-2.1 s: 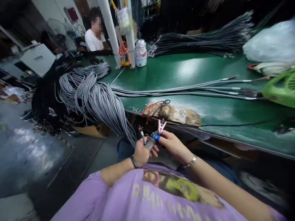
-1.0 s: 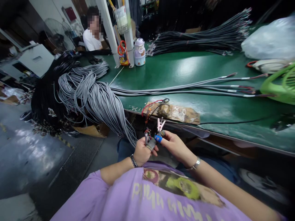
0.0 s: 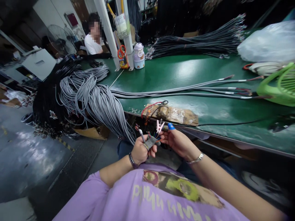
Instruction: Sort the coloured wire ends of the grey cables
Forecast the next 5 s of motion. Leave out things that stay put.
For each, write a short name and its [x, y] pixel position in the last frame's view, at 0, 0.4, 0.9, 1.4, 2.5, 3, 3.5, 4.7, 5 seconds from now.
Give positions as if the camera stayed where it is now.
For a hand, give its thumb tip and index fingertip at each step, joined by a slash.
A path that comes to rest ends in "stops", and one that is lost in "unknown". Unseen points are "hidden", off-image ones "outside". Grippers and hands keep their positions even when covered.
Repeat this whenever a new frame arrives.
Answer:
right hand: [165, 124]/[160, 131] [163, 120]/[156, 129] [164, 118]/[157, 127] [165, 121]/[159, 128] [166, 121]/[158, 127] [163, 119]/[157, 125] [161, 122]/[156, 125] [164, 118]/[157, 125] [168, 121]/[157, 128]

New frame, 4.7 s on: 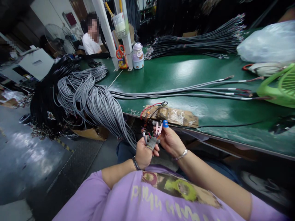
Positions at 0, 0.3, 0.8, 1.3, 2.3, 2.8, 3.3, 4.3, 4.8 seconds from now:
left hand: [156, 137]/[156, 143] [154, 139]/[155, 144] [158, 143]/[156, 151] [156, 143]/[155, 150] [159, 138]/[160, 144] [160, 139]/[161, 145] [159, 138]/[159, 144] stops
right hand: [163, 120]/[157, 127] [167, 123]/[157, 130] [157, 142]/[157, 142] [158, 141]/[159, 143] [163, 124]/[159, 133] unknown

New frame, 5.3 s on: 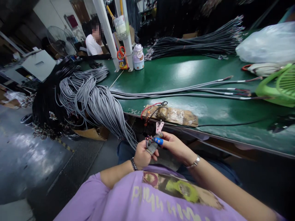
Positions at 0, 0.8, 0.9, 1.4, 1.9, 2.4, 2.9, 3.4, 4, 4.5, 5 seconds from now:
left hand: [157, 142]/[157, 149] [157, 142]/[157, 148] [156, 141]/[156, 147] [158, 142]/[155, 148] [159, 144]/[158, 149] [159, 144]/[156, 151] [158, 143]/[156, 150] [153, 140]/[153, 146] [155, 142]/[155, 146] [158, 136]/[158, 142] [158, 137]/[159, 143]
right hand: [155, 140]/[155, 140] [159, 136]/[159, 139] [160, 136]/[158, 139] [157, 142]/[159, 143] [162, 134]/[163, 136] [156, 142]/[160, 144] [157, 143]/[159, 144] [159, 140]/[160, 141] [162, 133]/[164, 132] [162, 120]/[156, 128] [163, 120]/[157, 128]

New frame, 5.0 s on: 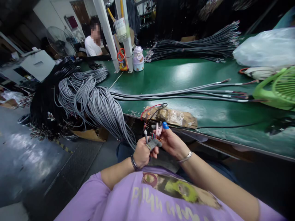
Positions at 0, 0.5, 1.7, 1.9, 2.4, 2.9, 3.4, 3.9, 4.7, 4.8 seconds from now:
grey cable with coloured wire ends: [152, 142] [150, 145] [151, 141] [149, 143] [152, 146] [159, 153] [152, 150] [150, 150] [154, 151] [153, 150]
left hand: [158, 139]/[158, 144] [155, 143]/[155, 148] [157, 138]/[157, 143] [155, 140]/[156, 146] [159, 145]/[161, 150] [168, 165]/[165, 160] [158, 150]/[156, 150] [156, 150]/[153, 152] [162, 151]/[159, 155] [161, 148]/[159, 155]
right hand: [163, 122]/[157, 130] [155, 141]/[156, 142] [164, 121]/[157, 130] [167, 123]/[158, 130] [166, 141]/[164, 138] [161, 151]/[160, 152] [153, 155]/[154, 157] [154, 149]/[156, 149] [155, 146]/[158, 147] [155, 144]/[157, 145]

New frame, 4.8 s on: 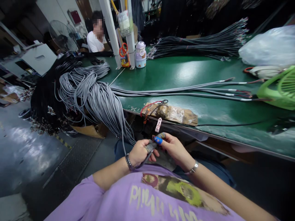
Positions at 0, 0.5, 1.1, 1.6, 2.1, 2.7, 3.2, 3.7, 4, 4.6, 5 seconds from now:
grey cable with coloured wire ends: [152, 145] [151, 142] [152, 144] [152, 142] [152, 146] [151, 145] [149, 143] [148, 141] [148, 142] [150, 144] [152, 141]
left hand: [159, 144]/[157, 151] [157, 141]/[155, 147] [160, 143]/[157, 149] [156, 140]/[156, 146] [161, 148]/[157, 153] [157, 142]/[156, 149] [154, 141]/[154, 146] [151, 138]/[151, 142] [151, 139]/[151, 144] [154, 141]/[152, 148] [156, 138]/[155, 144]
right hand: [154, 139]/[156, 141] [154, 138]/[157, 141] [154, 140]/[155, 141] [162, 130]/[163, 139] [154, 141]/[156, 144] [155, 139]/[157, 142] [156, 140]/[156, 140] [153, 143]/[156, 144] [156, 143]/[159, 146] [160, 136]/[163, 140] [162, 122]/[157, 130]

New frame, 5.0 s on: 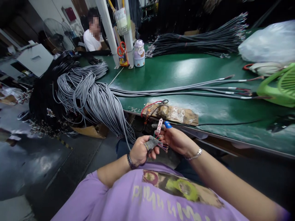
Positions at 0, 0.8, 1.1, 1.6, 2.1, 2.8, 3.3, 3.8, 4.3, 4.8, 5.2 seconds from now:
left hand: [158, 139]/[156, 146] [161, 138]/[160, 142] [160, 140]/[159, 146] [159, 136]/[158, 142] [158, 138]/[158, 144] [160, 142]/[157, 146] [161, 145]/[160, 153] [162, 145]/[161, 153] [159, 142]/[159, 150] [159, 142]/[157, 149] [160, 136]/[157, 142]
right hand: [163, 123]/[158, 131] [165, 117]/[156, 127] [166, 117]/[157, 126] [162, 117]/[157, 126] [166, 118]/[156, 126] [156, 139]/[157, 140] [156, 139]/[157, 142] [155, 140]/[157, 144] [157, 138]/[158, 141] [166, 127]/[164, 131] [163, 120]/[157, 128]

